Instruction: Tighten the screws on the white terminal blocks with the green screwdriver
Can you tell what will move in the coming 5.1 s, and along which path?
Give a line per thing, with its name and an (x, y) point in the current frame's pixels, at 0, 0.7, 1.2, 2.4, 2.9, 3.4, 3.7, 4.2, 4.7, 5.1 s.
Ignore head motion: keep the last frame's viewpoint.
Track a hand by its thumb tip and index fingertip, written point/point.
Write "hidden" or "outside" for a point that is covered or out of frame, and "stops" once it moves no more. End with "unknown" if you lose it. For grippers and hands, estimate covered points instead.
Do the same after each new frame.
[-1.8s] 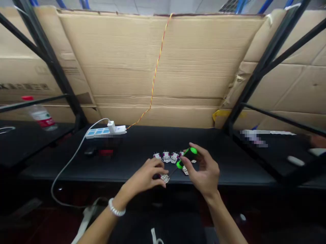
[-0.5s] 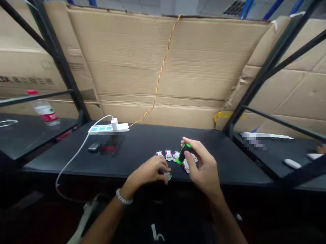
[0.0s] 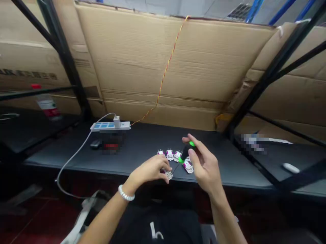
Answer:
right hand: (188, 150)/(185, 136) (188, 146)/(181, 134) (183, 148)/(181, 139) (182, 148)/(183, 139) (188, 147)/(181, 135) (182, 152)/(181, 141) (188, 151)/(183, 137) (186, 152)/(186, 141) (182, 151)/(187, 142) (183, 152)/(184, 143)

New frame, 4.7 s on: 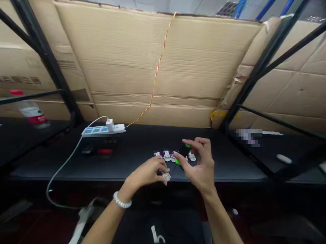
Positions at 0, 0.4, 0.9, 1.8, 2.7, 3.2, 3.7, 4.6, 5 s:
left hand: (169, 186)/(169, 177) (169, 186)/(169, 178) (169, 187)/(170, 177) (167, 185)/(168, 171) (167, 185)/(166, 171) (168, 184)/(165, 173) (168, 186)/(170, 175) (169, 174)/(171, 178) (170, 173)/(170, 178)
right hand: (177, 152)/(182, 142) (179, 153)/(179, 143) (178, 153)/(179, 140) (179, 151)/(179, 139) (183, 153)/(180, 140) (180, 152)/(181, 135) (185, 152)/(183, 133) (183, 153)/(183, 134) (187, 154)/(186, 134)

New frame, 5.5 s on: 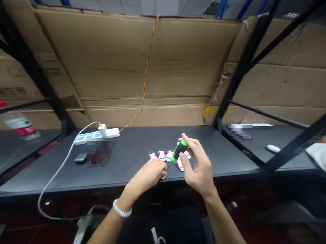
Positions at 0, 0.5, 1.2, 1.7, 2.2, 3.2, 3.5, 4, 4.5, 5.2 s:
green and black screwdriver: (178, 152) (196, 149) (218, 145) (214, 148) (212, 157) (195, 150) (182, 154) stops
left hand: (166, 171)/(164, 176) (163, 170)/(165, 174) (173, 162)/(171, 166) (238, 222)/(223, 177) (245, 206)/(236, 172) (160, 177)/(165, 170) (163, 176)/(166, 170) stops
right hand: (181, 154)/(181, 135) (200, 151)/(205, 132) (220, 148)/(231, 129) (226, 151)/(241, 145) (225, 161)/(236, 151) (196, 148)/(202, 137) (182, 153)/(184, 140) stops

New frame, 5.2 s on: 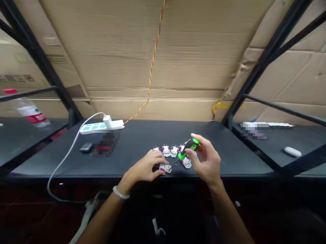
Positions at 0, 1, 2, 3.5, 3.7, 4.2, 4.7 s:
green and black screwdriver: (187, 150) (187, 151) (188, 150) (178, 150) stops
right hand: (185, 150)/(189, 136) (185, 149)/(190, 136) (186, 147)/(192, 136) (172, 148)/(172, 137) (181, 144)/(174, 130) (177, 146)/(175, 134) (173, 145)/(172, 133)

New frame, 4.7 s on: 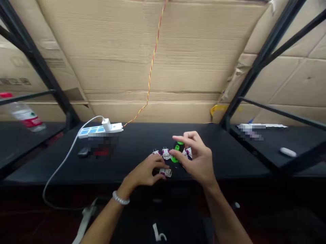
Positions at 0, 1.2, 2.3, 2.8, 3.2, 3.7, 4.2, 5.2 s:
green and black screwdriver: (177, 152) (180, 152) (180, 151) (177, 151) (178, 150) (179, 150) (195, 145) (197, 147)
left hand: (167, 178)/(170, 171) (167, 178)/(170, 170) (167, 178)/(170, 171) (167, 177)/(170, 170) (167, 177)/(170, 170) (167, 177)/(170, 170) (164, 175)/(170, 170) (165, 173)/(177, 170)
right hand: (173, 149)/(172, 137) (183, 147)/(175, 134) (179, 149)/(177, 130) (172, 152)/(173, 136) (177, 149)/(175, 134) (178, 149)/(177, 133) (195, 145)/(198, 127) (202, 147)/(204, 129)

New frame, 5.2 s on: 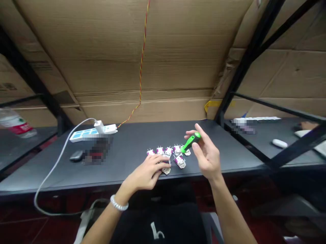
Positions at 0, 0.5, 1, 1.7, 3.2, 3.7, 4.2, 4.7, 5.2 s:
green and black screwdriver: (188, 144) (189, 144) (207, 141) (214, 140) (185, 143) (184, 142) (180, 138) (185, 136) (195, 136)
white and purple terminal block: (166, 169) (165, 169) (164, 170) (149, 172) (146, 170) stops
white and purple terminal block: (168, 152) (168, 152) (168, 152) (168, 152) (168, 152) (166, 151) (163, 146) stops
white and purple terminal block: (177, 150) (177, 150) (177, 150) (177, 150) (176, 151) (174, 150) (171, 144) stops
white and purple terminal block: (187, 151) (187, 151) (187, 151) (187, 151) (182, 149) (181, 147) (176, 143) stops
left hand: (160, 172)/(172, 168) (159, 172)/(172, 168) (165, 175)/(170, 171) (147, 174)/(154, 173) (156, 158)/(159, 154) (157, 156)/(162, 148) (153, 151)/(158, 143) stops
right hand: (193, 144)/(194, 125) (194, 144)/(196, 125) (208, 139)/(220, 125) (214, 137)/(228, 126) (179, 148)/(182, 147) (175, 149)/(179, 146) (173, 141)/(176, 141) (182, 136)/(181, 137) (190, 138)/(190, 136)

